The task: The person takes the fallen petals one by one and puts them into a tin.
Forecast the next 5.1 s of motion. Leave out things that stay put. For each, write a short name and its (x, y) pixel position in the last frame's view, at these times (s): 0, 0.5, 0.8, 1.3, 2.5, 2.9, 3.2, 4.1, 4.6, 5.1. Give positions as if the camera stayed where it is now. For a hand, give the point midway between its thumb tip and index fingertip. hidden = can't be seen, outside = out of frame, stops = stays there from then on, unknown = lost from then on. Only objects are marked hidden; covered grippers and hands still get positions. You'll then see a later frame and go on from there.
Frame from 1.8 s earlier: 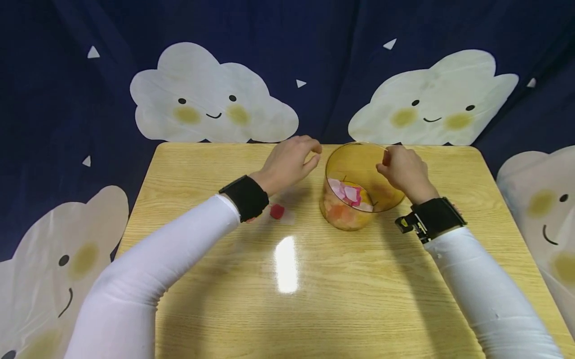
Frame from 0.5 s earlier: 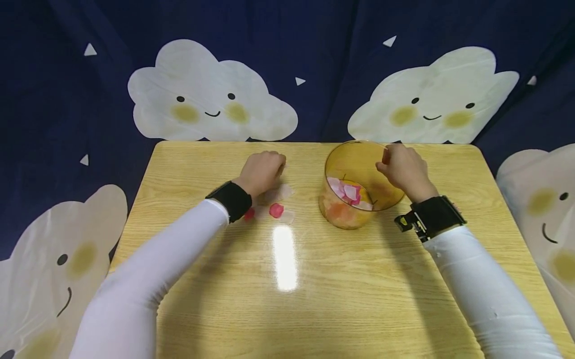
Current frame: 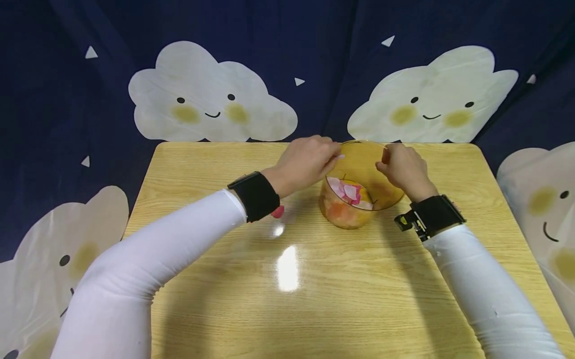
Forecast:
pale pink petal: (340, 157) (362, 195) hidden hidden hidden hidden hidden hidden hidden hidden
pale pink petal: (286, 189) (286, 189) (286, 189) hidden hidden hidden hidden (345, 161) (356, 180) hidden
left hand: (339, 159) (360, 193) (360, 185) (310, 168) (290, 191) (295, 181) (300, 171) (347, 161) (356, 179) (363, 170)

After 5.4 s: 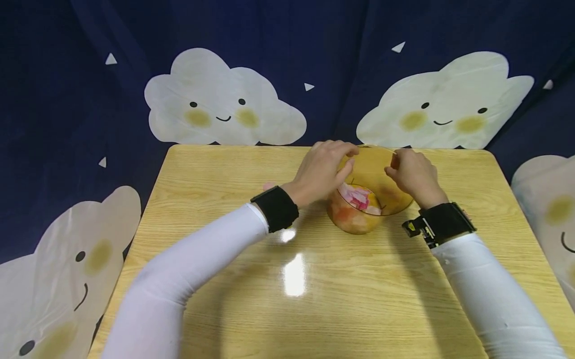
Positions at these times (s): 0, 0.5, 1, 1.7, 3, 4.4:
light pink petal: (269, 186) (269, 186) hidden hidden (323, 156) hidden
left hand: (356, 157) (292, 153) (275, 188) (272, 188) (324, 156) (361, 183)

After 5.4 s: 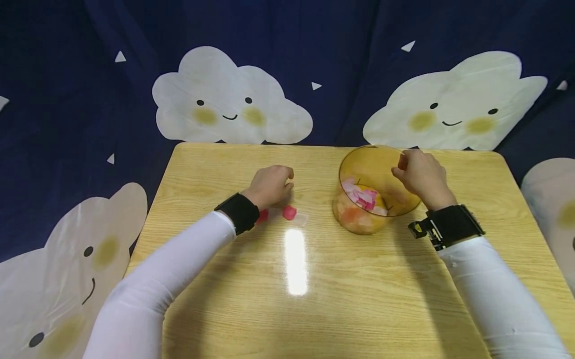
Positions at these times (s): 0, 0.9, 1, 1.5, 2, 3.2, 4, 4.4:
pale pink petal: hidden hidden hidden hidden (305, 184) (353, 174) hidden hidden
left hand: (294, 181) (286, 199) (286, 199) (292, 190) (304, 184) (353, 172) (359, 185) (337, 165)

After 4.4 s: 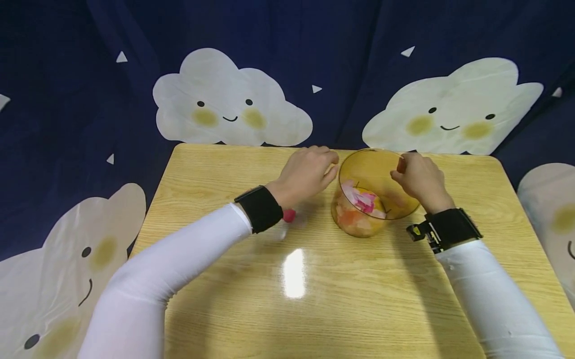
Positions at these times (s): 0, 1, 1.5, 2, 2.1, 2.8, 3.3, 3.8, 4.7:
pale pink petal: hidden hidden hidden (262, 201) (263, 199) (278, 185) (289, 172) (306, 162) (360, 179)
left hand: (337, 167) (266, 198) (260, 204) (262, 200) (263, 199) (274, 185) (288, 171) (302, 161) (356, 179)

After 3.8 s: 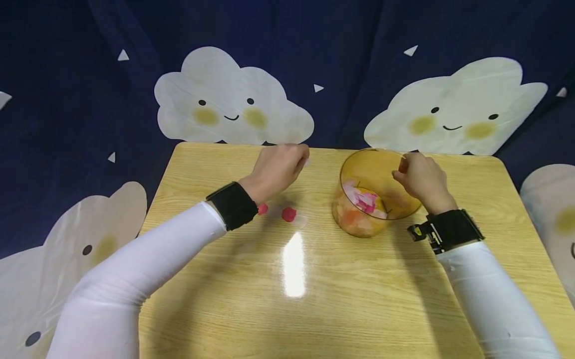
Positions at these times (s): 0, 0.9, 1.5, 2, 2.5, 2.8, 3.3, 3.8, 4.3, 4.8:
pale pink petal: (307, 162) (361, 179) hidden hidden hidden hidden hidden hidden hidden hidden
deep pink petal: (262, 208) (262, 208) (262, 208) (262, 208) (262, 208) (262, 208) (261, 207) (261, 207) (260, 188) (268, 175)
left hand: (304, 161) (358, 179) (353, 180) (312, 170) (276, 184) (267, 195) (261, 211) (259, 210) (261, 194) (266, 180)

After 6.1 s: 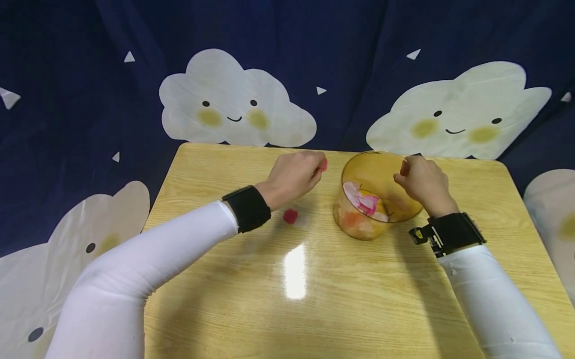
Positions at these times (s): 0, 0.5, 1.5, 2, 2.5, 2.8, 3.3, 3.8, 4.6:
deep pink petal: (323, 165) (358, 177) hidden hidden hidden hidden hidden hidden hidden
pale pink petal: (271, 210) (271, 210) (271, 210) (271, 210) hidden hidden hidden (273, 200) (295, 166)
left hand: (322, 169) (352, 180) (353, 174) (296, 183) (272, 204) (271, 205) (271, 208) (275, 196) (294, 162)

